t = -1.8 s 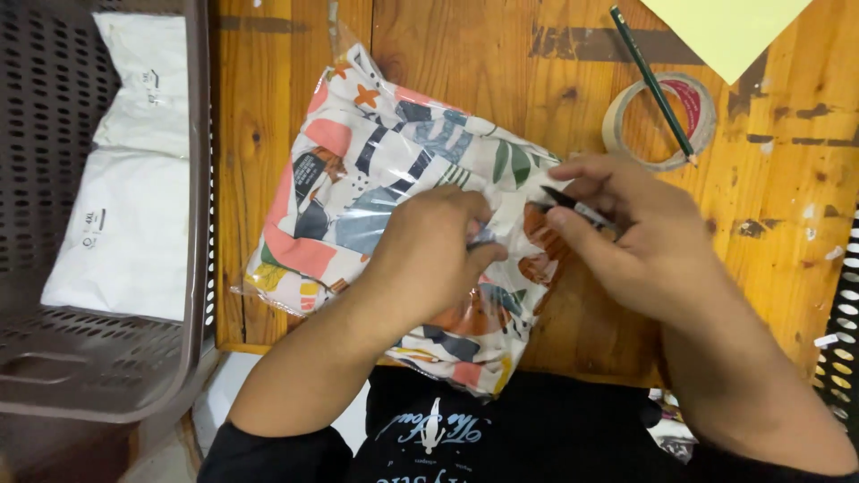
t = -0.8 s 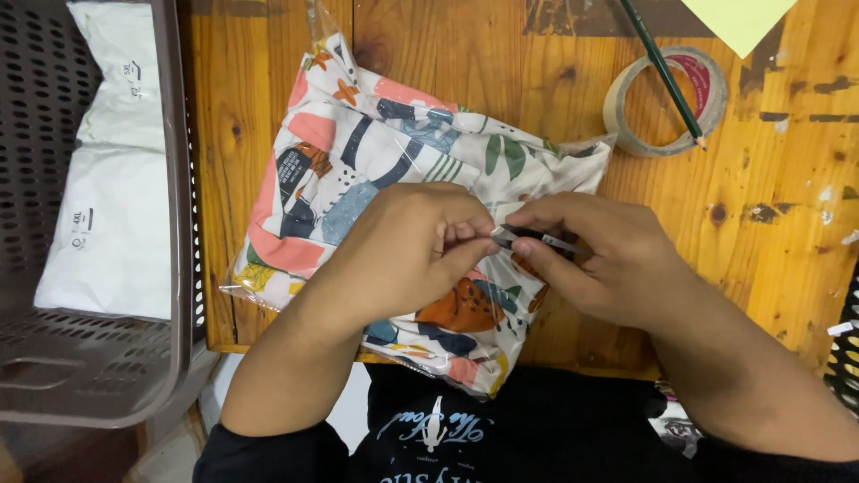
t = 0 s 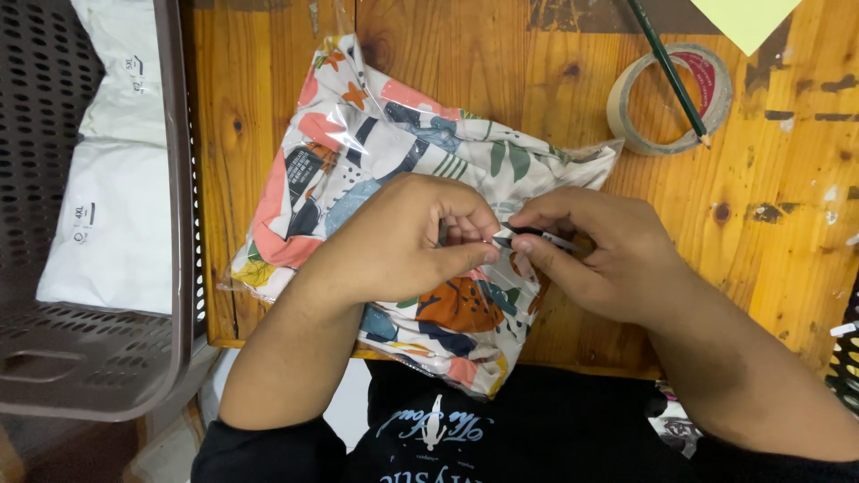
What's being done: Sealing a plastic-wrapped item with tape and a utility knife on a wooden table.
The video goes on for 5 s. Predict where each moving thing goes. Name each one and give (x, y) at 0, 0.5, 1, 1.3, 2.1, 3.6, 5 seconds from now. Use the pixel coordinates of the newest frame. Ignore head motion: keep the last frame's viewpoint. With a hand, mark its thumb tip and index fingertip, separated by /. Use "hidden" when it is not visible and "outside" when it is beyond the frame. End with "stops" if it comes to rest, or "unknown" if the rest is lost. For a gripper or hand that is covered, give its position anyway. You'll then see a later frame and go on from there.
black and silver thread snips: (537, 239) (534, 237) (535, 240) (535, 236) (537, 240) (535, 241) (599, 220)
right hand: (518, 247)/(518, 220) (517, 240)/(516, 218) (514, 248)/(513, 226) (512, 246)/(512, 221) (513, 251)/(510, 226) (514, 251)/(510, 230) (575, 227)/(582, 195)

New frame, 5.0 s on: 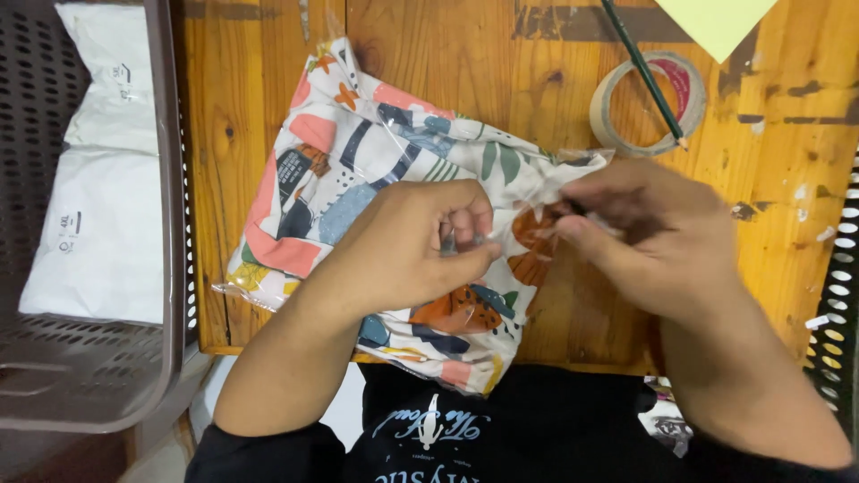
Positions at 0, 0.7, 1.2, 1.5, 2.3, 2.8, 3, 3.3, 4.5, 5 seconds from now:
black and silver thread snips: (584, 217) (683, 218) stops
left hand: (494, 252)/(479, 242) (489, 247)/(489, 244) (503, 236)/(489, 238) (501, 252)/(499, 229) (505, 236)/(496, 242) (498, 232)/(492, 241) (496, 227)/(490, 241) (498, 224)/(492, 232) (517, 307)/(429, 178) (518, 313)/(426, 179)
right hand: (561, 224)/(567, 194) (655, 225)/(674, 183) (498, 268)/(520, 262) (512, 268)/(524, 262) (512, 274)/(521, 262) (514, 274)/(521, 263) (513, 275)/(520, 264) (512, 276)/(519, 264) (493, 240)/(500, 241) (495, 226)/(501, 225)

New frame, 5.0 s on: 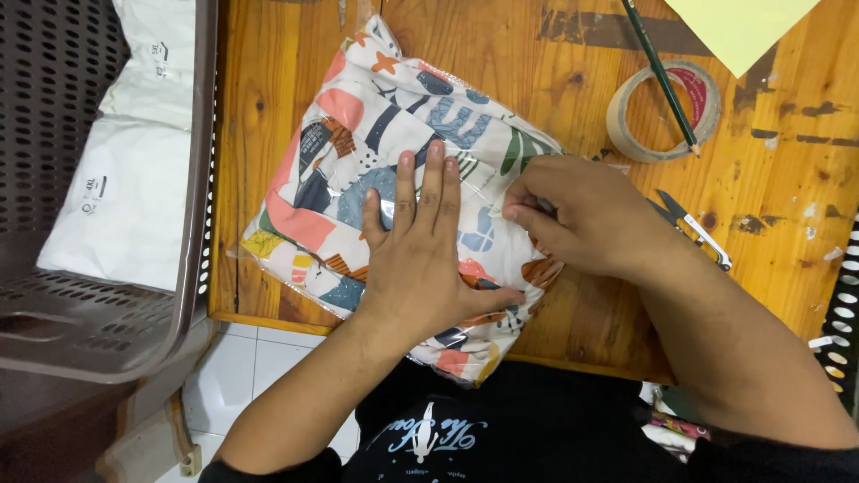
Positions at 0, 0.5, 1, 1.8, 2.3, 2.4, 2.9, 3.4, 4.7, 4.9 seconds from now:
patterned fabric in clear plastic bag: (404, 204) (405, 205) (410, 209) (434, 196) (468, 198) (468, 198) (468, 198) (468, 198) (401, 180) (391, 181)
small strip of masking tape: hidden (497, 193) (525, 170) outside (801, 335) (808, 336) (834, 341) (818, 341) stops
left hand: (525, 302)/(449, 161) (526, 302)/(448, 161) (528, 302)/(449, 161) (527, 292)/(452, 151) (539, 292)/(482, 160) (540, 293)/(476, 162) (540, 299)/(484, 165) (539, 296)/(484, 166) (404, 281)/(359, 179) (478, 320)/(455, 192)
right hand: (511, 212)/(516, 213) (513, 198)/(515, 199) (547, 148)/(544, 153) outside (834, 360)/(855, 343) (838, 363)/outside (858, 369)/outside (797, 367)/outside (498, 331)/(493, 263) (500, 334)/(482, 258)

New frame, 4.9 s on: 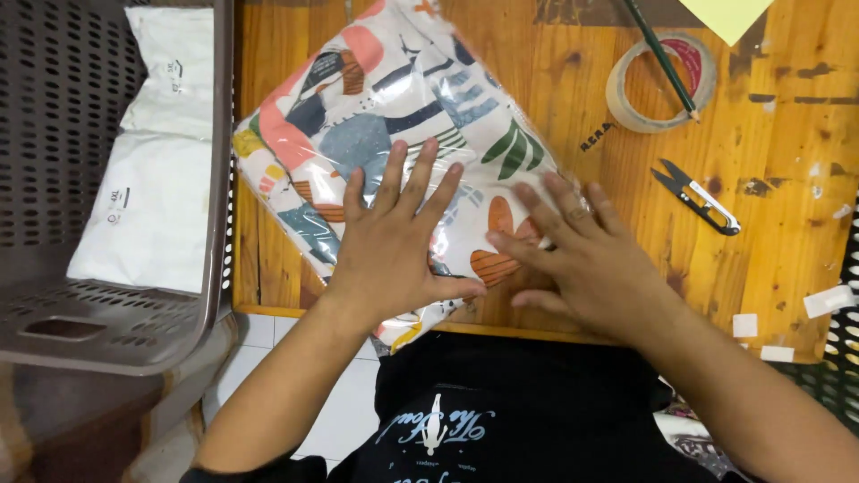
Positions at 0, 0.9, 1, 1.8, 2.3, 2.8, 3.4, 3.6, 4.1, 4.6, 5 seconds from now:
black and silver thread snips: (698, 199) (698, 199) (698, 199) (698, 199) (698, 199) (698, 199) (698, 199) (698, 199) (698, 199) (698, 199) (688, 174)
roll of masking tape: (660, 81) (660, 81) (660, 81) (631, 152) (642, 154) (615, 154) (616, 130) (622, 122) (617, 121) (579, 138) (560, 186)
dark green pencil: (659, 51) outside outside (727, 61) stops
left hand: (487, 292)/(458, 167) (564, 150)/(552, 102) (613, 154)/(635, 122) (665, 145)/(659, 137) (627, 223)/(666, 168) (600, 177)/(621, 136) (595, 188)/(592, 125) (594, 170)/(611, 131) (596, 164)/(596, 146) (585, 160)/(583, 112) (538, 137)/(566, 126)
right hand: (510, 304)/(487, 229) (755, 50)/(774, 10) (802, 56)/(816, 17) (627, 262)/(690, 71) (630, 251)/(659, 62) (597, 224)/(631, 79) (594, 209)/(659, 66) (588, 198)/(665, 61) (581, 189)/(659, 61) (689, 203)/(706, 127) (696, 201)/(689, 156)

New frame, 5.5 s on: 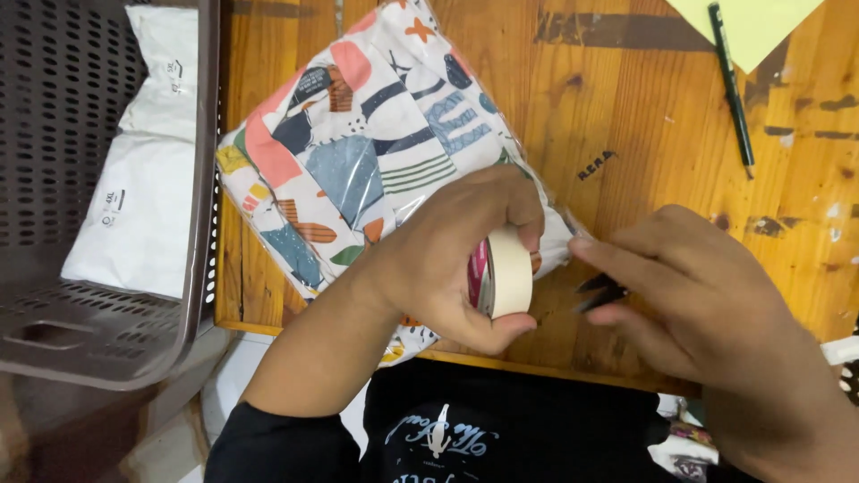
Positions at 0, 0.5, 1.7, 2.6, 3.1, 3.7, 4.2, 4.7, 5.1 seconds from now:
black and silver thread snips: (604, 291) (573, 291) (564, 289) (568, 274) (565, 271) (559, 273) stops
left hand: (534, 324)/(530, 251) (537, 325)/(532, 264) (527, 329)/(539, 267) (530, 328)/(535, 260) (532, 324)/(537, 256) stops
right hand: (594, 316)/(580, 243) (563, 312)/(560, 271) (556, 309)/(555, 270) (559, 289)/(577, 257) (564, 283)/(577, 256) (564, 292)/(570, 267) stops

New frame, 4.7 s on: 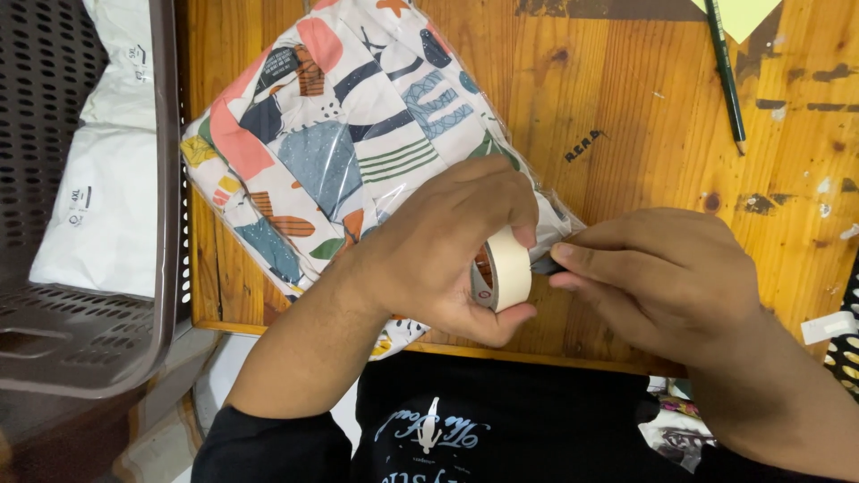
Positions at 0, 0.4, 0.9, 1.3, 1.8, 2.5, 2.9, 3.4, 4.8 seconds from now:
black and silver thread snips: (548, 264) (548, 262) (546, 262) (547, 262) (549, 262) (550, 264) (548, 262) (549, 261) (616, 279)
left hand: (532, 308)/(524, 242) (532, 305)/(525, 242) (533, 305)/(523, 240) (531, 304)/(524, 240) (533, 305)/(522, 239) (531, 301)/(524, 239) (531, 300)/(524, 239) (536, 301)/(525, 238) (535, 283)/(527, 228)
right hand: (555, 277)/(563, 254) (554, 278)/(566, 255) (553, 275)/(564, 255) (553, 275)/(564, 256) (556, 275)/(567, 255) (556, 278)/(568, 254) (554, 276)/(567, 253) (555, 276)/(564, 253) (556, 312)/(563, 244)

